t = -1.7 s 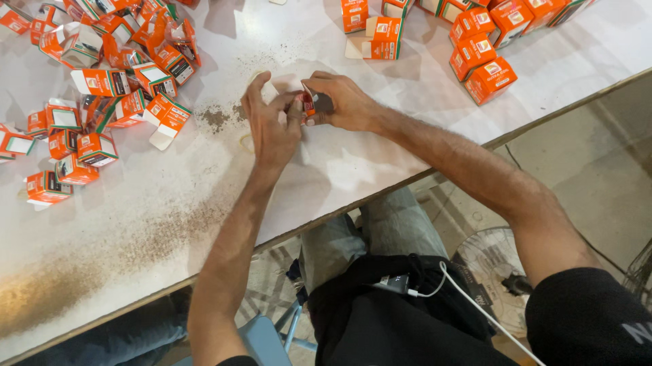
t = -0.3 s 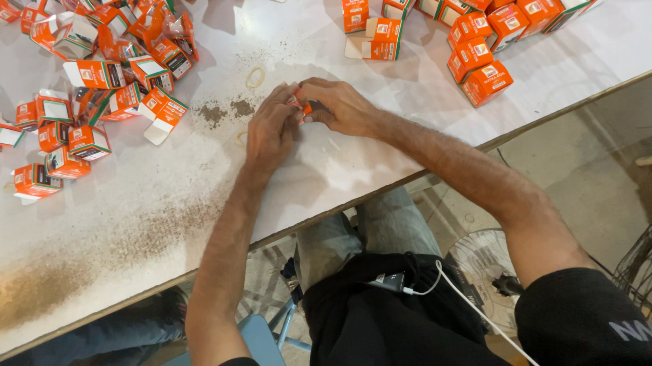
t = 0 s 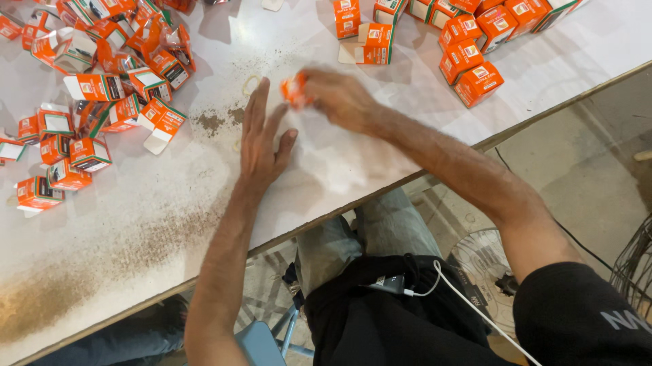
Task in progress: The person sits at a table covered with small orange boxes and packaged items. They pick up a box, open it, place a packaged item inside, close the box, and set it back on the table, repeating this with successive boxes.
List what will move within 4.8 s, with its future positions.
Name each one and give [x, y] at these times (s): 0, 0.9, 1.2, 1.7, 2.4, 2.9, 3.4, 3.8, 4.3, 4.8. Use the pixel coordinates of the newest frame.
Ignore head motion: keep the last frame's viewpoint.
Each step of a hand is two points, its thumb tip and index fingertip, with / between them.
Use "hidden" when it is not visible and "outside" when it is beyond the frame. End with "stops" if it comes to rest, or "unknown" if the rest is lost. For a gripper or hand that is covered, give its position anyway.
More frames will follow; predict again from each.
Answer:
small orange box: [295, 90] [340, 26] stops
small orange box: [347, 17] [301, 83] [299, 89] [294, 111] [305, 118] [292, 125] [291, 123] [288, 123] [293, 120] [295, 119]
orange plastic-wrapped item: hidden hidden [92, 106] [113, 140] [291, 114] [286, 117] [284, 115] [284, 117] hidden hidden
left hand: [290, 125]/[285, 108] [106, 100]/[95, 86] [129, 119]/[114, 102] [135, 133]/[120, 133] [287, 124]/[283, 111] [284, 112]/[280, 106] [285, 122]/[274, 111] [272, 123]/[277, 114] [288, 131]/[288, 112] [296, 136]/[294, 126]
right hand: [312, 100]/[305, 81] [305, 103]/[305, 57] [306, 109]/[301, 66] [305, 131]/[297, 96] [303, 139]/[293, 103] [306, 141]/[293, 104] [306, 137]/[293, 96] [304, 137]/[287, 112] [300, 134]/[300, 105] [304, 136]/[296, 120]

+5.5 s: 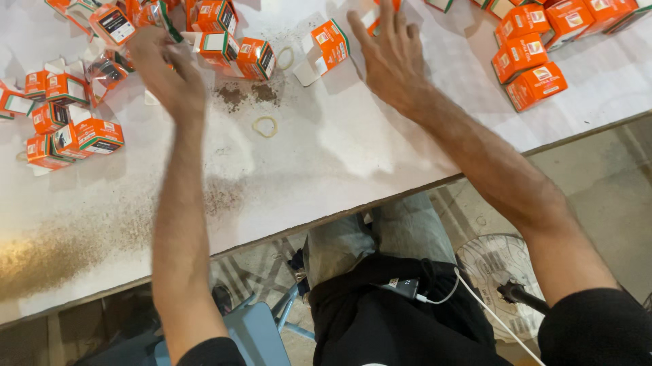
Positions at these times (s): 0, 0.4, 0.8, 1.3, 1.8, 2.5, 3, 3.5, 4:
small orange box: [373, 20] [326, 90] [333, 95] [337, 95] [326, 92] [327, 87] [329, 88] [336, 91] [436, 20]
orange plastic-wrapped item: [158, 18] [165, 40] [301, 91] [328, 90] [325, 88] hidden hidden hidden hidden
left hand: [178, 49]/[168, 29] [167, 31]/[142, 16] [300, 101]/[290, 88] [330, 89]/[322, 75] [325, 85]/[322, 73] [324, 76]/[323, 75] [330, 99]/[329, 77] [332, 107]/[330, 100] [271, 58]/[262, 34]
right hand: [366, 52]/[357, 13] [330, 111]/[325, 57] [336, 116]/[329, 81] [333, 117]/[331, 78] [331, 113]/[329, 69] [339, 107]/[334, 81] [335, 104]/[338, 60] [340, 107]/[336, 90] [345, 58]/[343, 3]

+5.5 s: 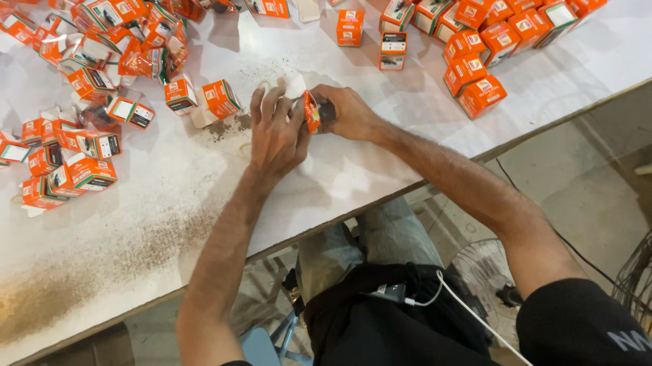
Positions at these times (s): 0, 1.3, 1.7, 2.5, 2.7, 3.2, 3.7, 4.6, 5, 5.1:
small orange box: [314, 110] [295, 121] [298, 121] [336, 47] [351, 22] stops
small orange box: hidden hidden hidden [278, 37] [278, 37] [308, 79] [305, 89] [308, 105] [306, 108] [304, 110]
orange plastic-wrapped item: [310, 110] [293, 119] hidden hidden hidden hidden hidden hidden hidden hidden
orange plastic-wrapped item: hidden hidden hidden hidden hidden hidden [256, 62] [304, 99] stops
left hand: [304, 123]/[302, 100] [276, 112]/[282, 110] [292, 121]/[293, 104] [285, 105]/[272, 83] [295, 52]/[266, 17] [205, 42]/[177, 7] [266, 58]/[240, 34] [302, 91]/[299, 89] [299, 96]/[282, 77] [298, 91]/[283, 73]
right hand: [313, 132]/[308, 102] [311, 139]/[296, 117] [306, 138]/[306, 110] [336, 85]/[332, 58] [334, 83]/[337, 39] [316, 99]/[316, 53] [320, 108]/[311, 68] [316, 119]/[305, 82] stops

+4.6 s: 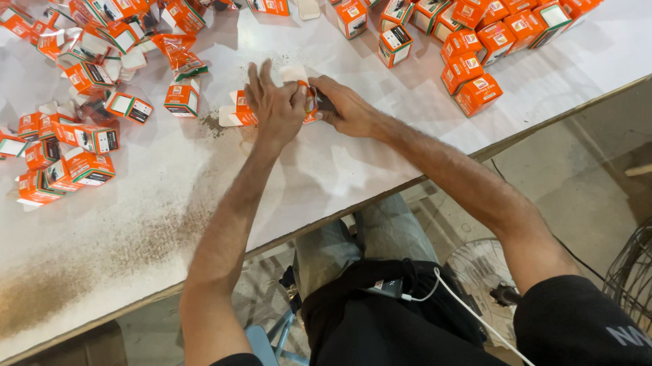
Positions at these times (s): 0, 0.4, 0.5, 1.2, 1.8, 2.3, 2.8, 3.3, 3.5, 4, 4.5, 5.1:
small orange box: [308, 103] [305, 105] [304, 107] [304, 107] [303, 105] [307, 107] [299, 104] [368, 38] stops
small orange box: [244, 108] [244, 108] [244, 108] [244, 108] [244, 108] [244, 108] [244, 108] [279, 102] [271, 102] [291, 88] [292, 101] [302, 109]
orange plastic-wrapped item: [179, 55] [179, 55] [179, 55] [179, 55] [179, 55] [179, 55] [179, 55] [179, 55] [179, 55] [179, 55] [204, 75] [291, 109]
left hand: [302, 89]/[299, 86] [299, 94]/[282, 75] [298, 89]/[283, 71] [302, 101]/[289, 100] [301, 112]/[298, 93] [304, 114]/[302, 106] [302, 127]/[304, 112] [264, 123]/[265, 104] [282, 126]/[252, 88] [218, 53]/[166, 29] [224, 82]/[203, 64] [298, 121]/[295, 110]
right hand: [316, 116]/[305, 79] [318, 116]/[304, 83] [318, 117]/[304, 82] [325, 116]/[299, 91] [321, 112]/[311, 92] [321, 118]/[308, 104] [321, 118]/[309, 107] [299, 103]/[289, 85] [295, 106]/[284, 91] [296, 124]/[294, 84] [301, 134]/[293, 103] [301, 135]/[293, 103]

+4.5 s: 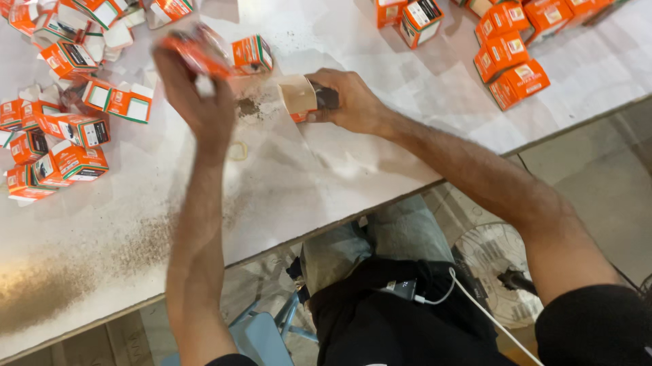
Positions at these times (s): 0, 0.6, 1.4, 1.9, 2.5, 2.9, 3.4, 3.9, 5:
small orange box: [301, 99] [315, 114] [302, 121] [303, 124] [302, 126] [310, 123] hidden hidden hidden
small orange box: [251, 54] [251, 54] [251, 54] [251, 54] [251, 54] [251, 54] [260, 44] [307, 79] [310, 98]
orange plastic-wrapped item: [197, 55] [297, 93] [295, 94] hidden hidden hidden hidden hidden hidden
orange plastic-wrapped item: hidden hidden hidden hidden hidden hidden hidden outside [298, 93]
left hand: [221, 62]/[195, 42] [306, 107]/[302, 93] [290, 89]/[290, 80] [290, 82]/[289, 79] [300, 107]/[301, 99] [298, 119]/[302, 112] [278, 59]/[251, 33] outside [305, 101]/[298, 92]
right hand: [308, 121]/[299, 85] [308, 121]/[300, 84] [310, 114]/[295, 78] [311, 117]/[304, 98] [309, 113]/[316, 82] [307, 122]/[305, 84] [320, 67]/[322, 32] [312, 105]/[306, 59] [310, 121]/[304, 85]

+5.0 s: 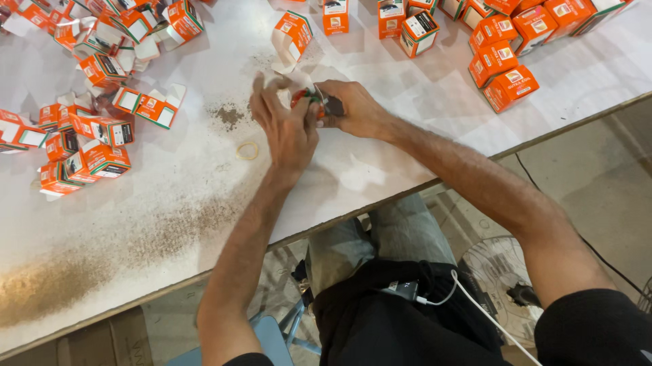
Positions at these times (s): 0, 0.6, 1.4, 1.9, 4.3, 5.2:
small orange box: [318, 106] [308, 107] [311, 104] [328, 70] hidden hidden
small orange box: [292, 36] [292, 36] [292, 36] [292, 36] [329, 64] [324, 84]
left hand: [313, 109]/[307, 100] [299, 101]/[304, 90] [311, 112]/[307, 104] [298, 86]/[285, 62] outside [282, 84]/[279, 63]
right hand: [317, 128]/[312, 95] [318, 121]/[306, 91] [315, 122]/[321, 88] [330, 87]/[324, 48] [331, 111]/[334, 73] [333, 114]/[332, 78]

